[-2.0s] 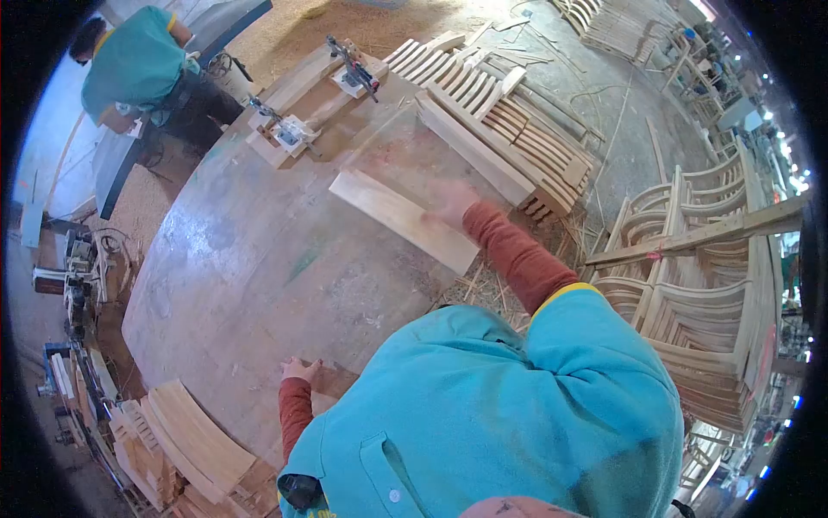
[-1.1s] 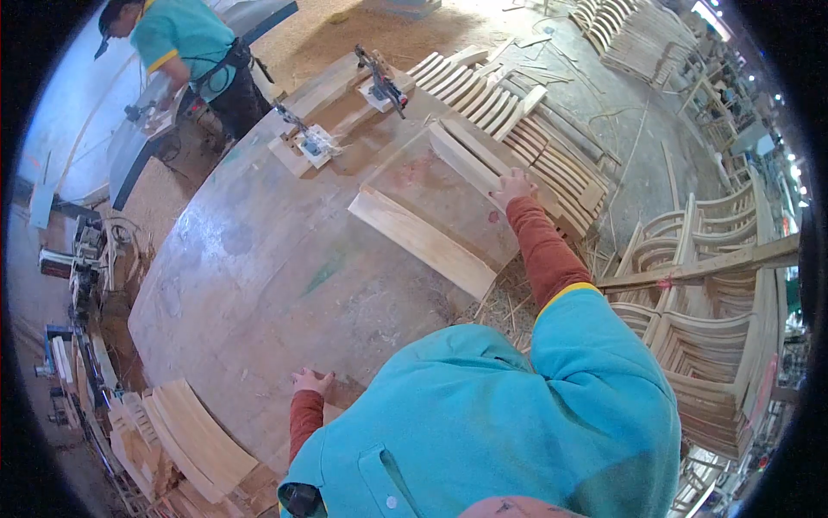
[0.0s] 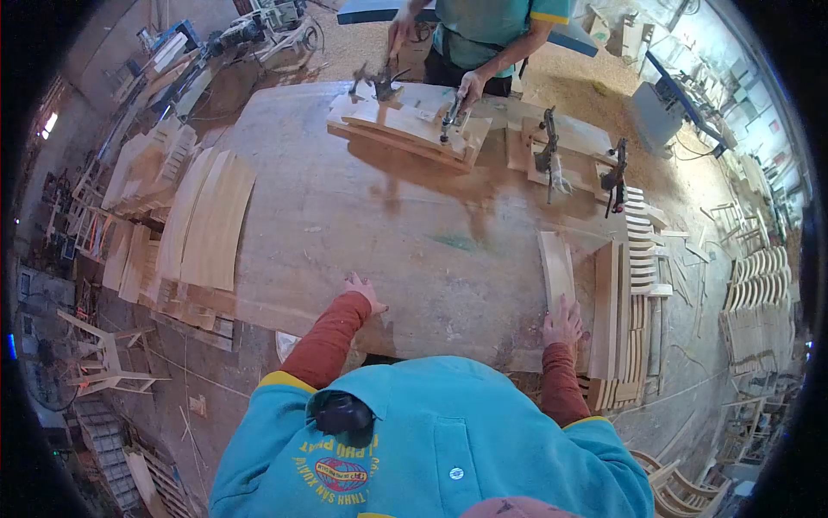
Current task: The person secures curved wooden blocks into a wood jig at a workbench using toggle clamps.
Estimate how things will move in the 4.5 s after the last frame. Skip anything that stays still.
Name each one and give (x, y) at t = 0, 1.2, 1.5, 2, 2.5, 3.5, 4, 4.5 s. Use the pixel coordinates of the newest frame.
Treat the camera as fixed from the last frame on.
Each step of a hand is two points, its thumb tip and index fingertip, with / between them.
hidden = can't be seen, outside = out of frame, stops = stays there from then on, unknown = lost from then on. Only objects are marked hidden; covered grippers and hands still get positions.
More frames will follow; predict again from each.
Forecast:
wooden jig with two white-wrapped clamp handles: (411, 126) (406, 157) (409, 173) (386, 238) (372, 267) (400, 275) (392, 284) (391, 277)
curved wooden block: (559, 287) (559, 262) (559, 256) (554, 297) (554, 297) (554, 297) (554, 297) (562, 294)
curved wooden block: (401, 127) (354, 137) (354, 142) (363, 217) (362, 239) (476, 180) (584, 274) (582, 296)
left hand: (385, 310)/(364, 279) (453, 127)/(446, 110) (468, 137)/(452, 132) (413, 324)/(419, 314) (287, 290)/(281, 275) (315, 300)/(314, 286) (290, 280)/(287, 266) (294, 284)/(289, 268)
right hand: (550, 318)/(565, 296) (559, 285)/(567, 272) (556, 263)/(562, 250) (458, 200)/(481, 172) (414, 330)/(402, 321) (477, 182)/(499, 134) (581, 308)/(599, 280) (553, 305)/(576, 282)

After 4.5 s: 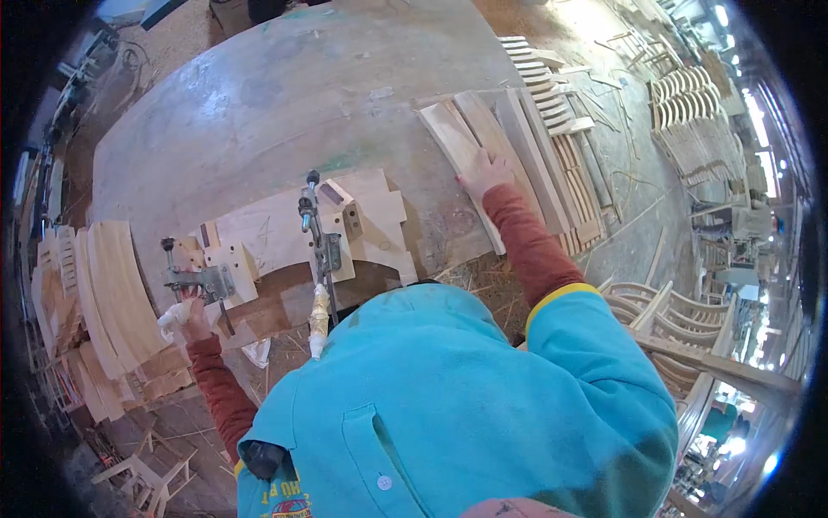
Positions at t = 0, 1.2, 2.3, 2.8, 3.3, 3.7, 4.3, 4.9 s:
wooden jig with two white-wrapped clamp handles: (287, 236) (194, 262) (253, 245) (277, 246) (261, 255) (236, 268) (258, 250) (295, 124)
curved wooden block: (466, 164) (177, 187) (224, 210) (236, 209) (213, 234) (212, 241) (236, 218) (271, 104)
left hand: (203, 304)/(191, 292) (200, 180)/(210, 155) (233, 226)/(252, 201) (234, 222)/(244, 203) (138, 251)/(143, 230) (231, 341)/(214, 313) (235, 309)/(222, 291) (313, 178)/(315, 183)
right hand: (466, 179)/(481, 145) (268, 258)/(252, 205) (316, 310)/(327, 273) (320, 294)/(334, 264) (324, 285)/(339, 262) (307, 280)/(318, 279) (307, 278)/(331, 258) (381, 89)/(386, 81)

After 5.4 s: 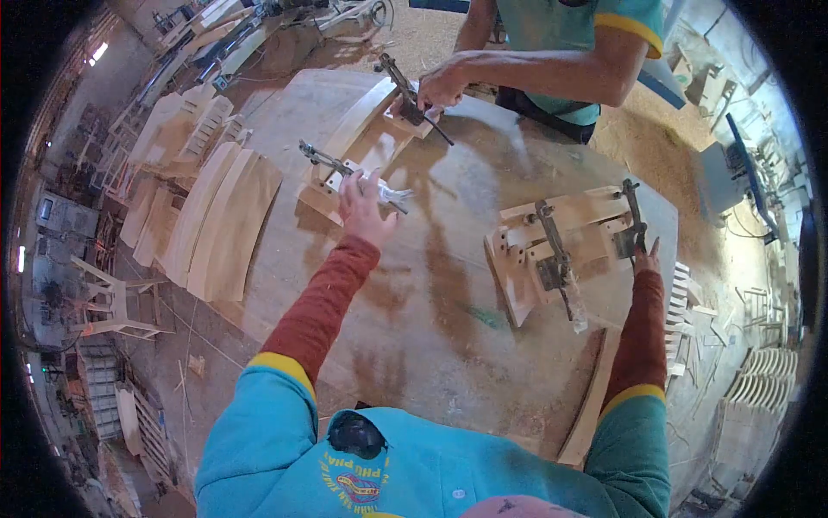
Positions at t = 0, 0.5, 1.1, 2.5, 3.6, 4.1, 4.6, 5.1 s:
wooden jig with two white-wrapped clamp handles: (567, 246) (554, 263) stops
wooden jig with a black and red clamp handle: (365, 149) (351, 166) (341, 336) (447, 346) (447, 342) (462, 338) (454, 328) (454, 328)
curved wooden block: (565, 210) (548, 221) (548, 221) hidden hidden hidden hidden hidden
curved wooden block: (352, 126) (335, 140) (315, 321) (452, 321) (406, 264) (195, 216) (233, 226) (236, 217)
left hand: (392, 212)/(381, 180) (402, 214)/(396, 198) (298, 386)/(290, 376) (390, 326)/(370, 299) (355, 290)/(358, 249) (201, 254)/(182, 238) (207, 250)/(194, 230) (207, 234)/(203, 212)
right hand: (640, 248)/(653, 236) (617, 359)/(645, 340) (393, 355)/(408, 333) (378, 369)/(399, 359) (506, 436)/(531, 421) (518, 425)/(535, 404) (565, 430)/(592, 429) (561, 432)/(594, 442)

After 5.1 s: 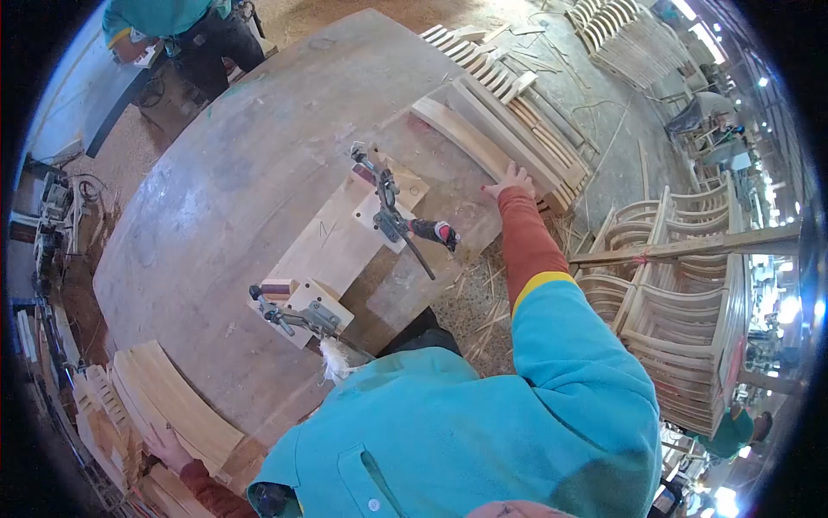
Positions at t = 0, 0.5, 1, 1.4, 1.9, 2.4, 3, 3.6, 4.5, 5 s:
wooden jig with a black and red clamp handle: (339, 243) (339, 243) (339, 243) (339, 243) (336, 251) (347, 251) (342, 251) (351, 252) (337, 269) (341, 275)
curved wooden block: (468, 140) (455, 157) (247, 135) (229, 187) (293, 200) (313, 216) (316, 218) (310, 223) (274, 265) (305, 239)
left hand: (167, 429)/(149, 422) (145, 389)/(129, 377) (300, 165)/(285, 134) (217, 177)/(221, 163) (268, 216)/(277, 200) (287, 236)/(295, 219) (293, 234)/(299, 215) (291, 232)/(298, 215) (316, 360)/(278, 341) (314, 351)/(304, 343)
right hand: (485, 188)/(516, 162) (475, 204)/(498, 187) (367, 199)/(404, 129) (422, 217)/(417, 191) (399, 204)/(398, 187) (401, 200)/(397, 183) (433, 235)/(433, 210) (401, 251)/(408, 220) (395, 293)/(398, 289) (392, 297)/(398, 268)

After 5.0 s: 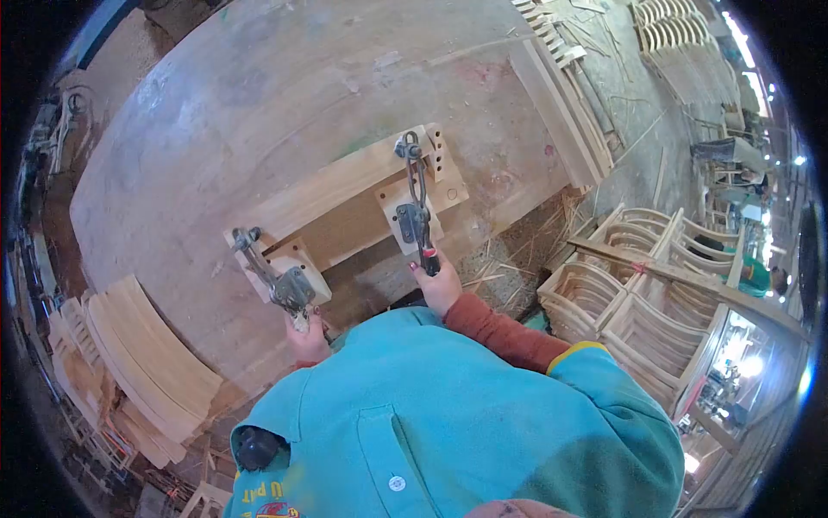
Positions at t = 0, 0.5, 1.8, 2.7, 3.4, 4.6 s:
wooden jig with a black and red clamp handle: (349, 220) (353, 201) outside outside stops
curved wooden block: (326, 188) (330, 171) outside stops
left hand: (315, 312)/(303, 300) (322, 296)/(312, 294) (440, 40)/(415, 31) (291, 329)/(259, 336) (300, 329)/(275, 333) unknown
right hand: (413, 269)/(424, 236) (422, 242)/(427, 202) (534, 1)/outside (496, 223)/(512, 195) (486, 217)/(508, 191) (486, 222)/(508, 191)

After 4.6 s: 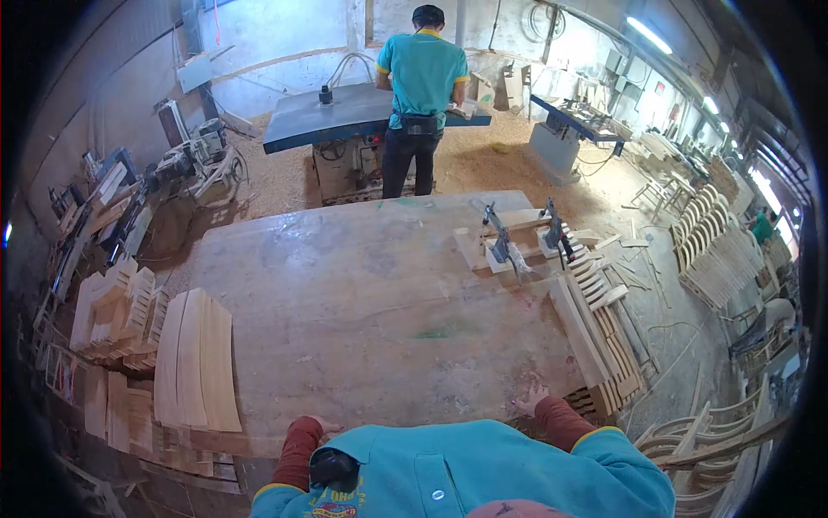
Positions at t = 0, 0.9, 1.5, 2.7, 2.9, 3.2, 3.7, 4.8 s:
wooden jig with two white-wrapped clamp handles: (459, 110) (459, 110) (459, 110) (459, 110) (459, 110) (459, 110) (376, 273) (340, 366)
curved wooden block: hidden hidden (366, 247) (366, 247) (366, 247) (366, 247) (343, 250) (312, 358)
right hand: (512, 404)/(533, 387) (512, 400)/(535, 385) (519, 393)/(534, 386) (510, 396)/(513, 383) (505, 400)/(515, 384) (496, 400)/(514, 391) (497, 407)/(517, 392) (393, 321)/(398, 303)

